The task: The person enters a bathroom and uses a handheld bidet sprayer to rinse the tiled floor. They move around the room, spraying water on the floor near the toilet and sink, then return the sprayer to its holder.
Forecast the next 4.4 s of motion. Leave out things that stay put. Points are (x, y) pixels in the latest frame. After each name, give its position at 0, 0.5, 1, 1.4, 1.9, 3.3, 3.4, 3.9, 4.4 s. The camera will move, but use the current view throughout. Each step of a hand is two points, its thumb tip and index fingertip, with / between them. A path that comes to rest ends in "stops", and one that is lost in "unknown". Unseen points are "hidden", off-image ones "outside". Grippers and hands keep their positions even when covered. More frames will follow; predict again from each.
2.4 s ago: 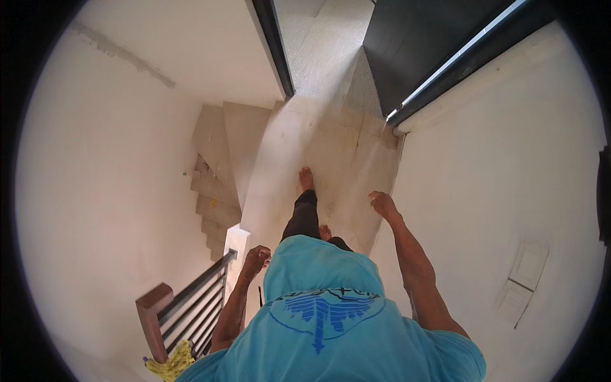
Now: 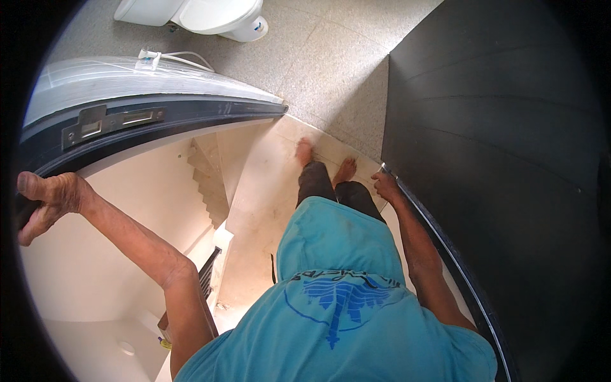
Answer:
right hand: (377, 184)/(373, 178) (375, 189)/(371, 183) (371, 183)/(367, 176) (381, 184)/(377, 177) (372, 178)/(368, 170) (373, 94)/(370, 92) (371, 81)/(366, 80) (365, 21)/(359, 22) (332, 7)/(327, 11)

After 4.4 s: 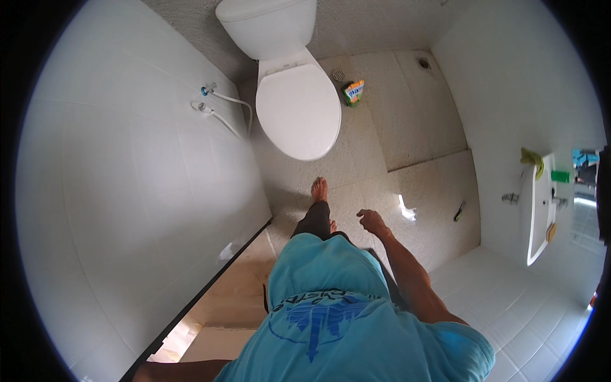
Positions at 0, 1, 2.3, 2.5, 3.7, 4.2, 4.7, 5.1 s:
white handheld bidet sprayer: (203, 108) (203, 108) (221, 90) (225, 97) (280, 203) (313, 210) (299, 182) (285, 156)
left hand: (114, 379)/outside outside outside outside (286, 198)/(275, 202) (324, 202)/(301, 206) (348, 219)/(324, 232) (458, 345)/(451, 343)
right hand: (363, 221)/(358, 216) (251, 110)/(249, 115) (217, 86)/(220, 88) (224, 94)/(224, 96) (271, 189)/(263, 202) (303, 194)/(316, 192) (298, 173)/(293, 176) (285, 148)/(279, 150)

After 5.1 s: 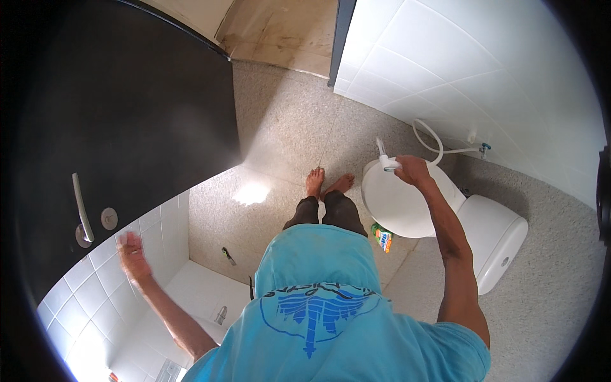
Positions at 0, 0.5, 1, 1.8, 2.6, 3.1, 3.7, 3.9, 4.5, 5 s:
white handheld bidet sprayer: (390, 164) (387, 169) (373, 177) (355, 193) (362, 190) (362, 184) (353, 176) (352, 175) (348, 174) (347, 174)
dark gray door with lever handle: (124, 115) (128, 115) (124, 125) (111, 153) (214, 65) (267, 31) (270, 22) (275, 19) outside outside
left hand: (121, 245)/(124, 234) (55, 296)/(50, 264) (50, 273)/(49, 258) (63, 262)/(56, 265) unknown
right hand: (397, 171)/(399, 163) (395, 173)/(397, 167) (382, 181)/(384, 175) (363, 197)/(363, 190) (369, 196)/(370, 187) (371, 191)/(371, 181) (364, 184)/(363, 171) (362, 183)/(361, 169) (356, 182)/(356, 169) (355, 181)/(354, 168)

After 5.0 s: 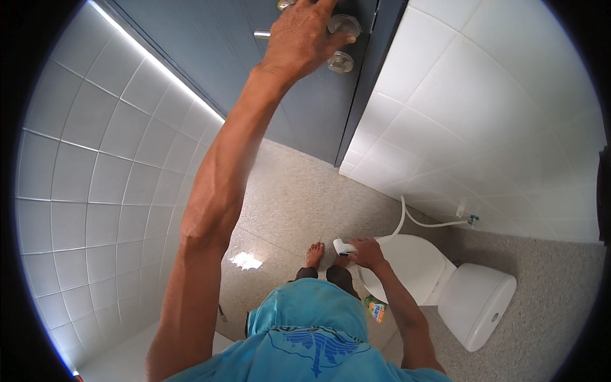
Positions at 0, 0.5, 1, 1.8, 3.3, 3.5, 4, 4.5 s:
white handheld bidet sprayer: (345, 248) (349, 243) (354, 246) (340, 260) (321, 267) (320, 270) (322, 279) (326, 270)
dark gray door with lever handle: (267, 76) (290, 105) (296, 101) stops
left hand: (348, 34)/outside (339, 23)/outside (265, 209)/(256, 186) (262, 302)/(258, 296) (266, 306)/(264, 301) (269, 308)/(266, 303) (272, 311)/(270, 308) (278, 323)/(275, 319)
right hand: (351, 255)/(351, 244) (356, 251)/(357, 240) (362, 251)/(361, 242) (349, 263)/(347, 256) (332, 268)/(325, 259) (330, 271)/(324, 262) (332, 278)/(324, 270) (334, 269)/(333, 265)

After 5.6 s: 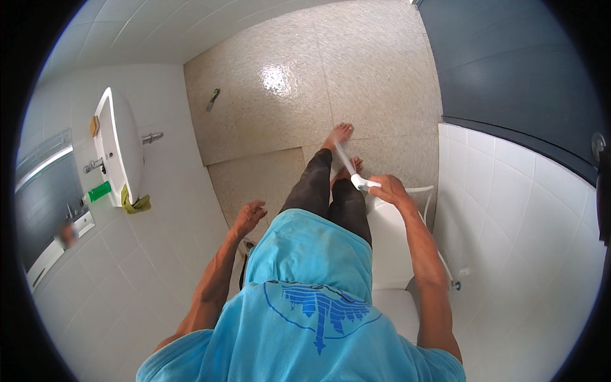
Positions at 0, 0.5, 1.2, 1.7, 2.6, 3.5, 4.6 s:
white handheld bidet sprayer: (364, 183) (354, 195) (339, 187) (340, 174) (334, 146) (346, 118) (348, 109)
left hand: (265, 211)/(264, 204) (263, 204)/(262, 197) (251, 209)/(251, 204) (252, 202)/(252, 197) (249, 196)/(249, 191) (249, 193)/(250, 187) (250, 190)/(250, 184)
right hand: (372, 191)/(375, 188) (363, 202)/(365, 197) (348, 195)/(349, 188) (347, 186)/(346, 171) (339, 163)/(343, 154) (354, 133)/(344, 132) (362, 120)/(347, 121)

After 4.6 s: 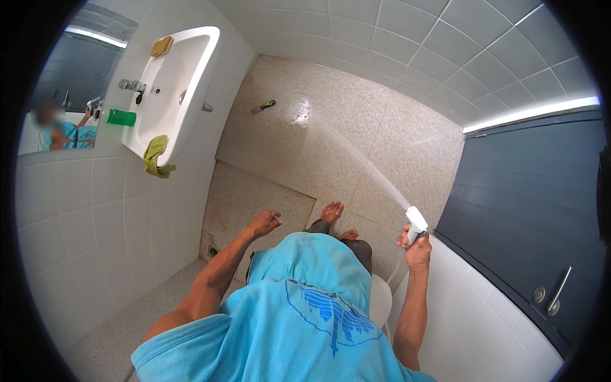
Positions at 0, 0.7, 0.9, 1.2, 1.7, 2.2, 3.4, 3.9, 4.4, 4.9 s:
white handheld bidet sprayer: (416, 223) (423, 225) (419, 228) (404, 231) (387, 237) (418, 237) (390, 236) (380, 237) (381, 235) (382, 243)
right hand: (425, 238)/(407, 227) (431, 241)/(414, 230) (427, 243)/(410, 232) (414, 242)/(397, 235) (399, 245)/(383, 243) (430, 250)/(413, 237) (398, 241)/(388, 241) (388, 243)/(380, 243) (384, 241)/(378, 243) (387, 251)/(382, 252)

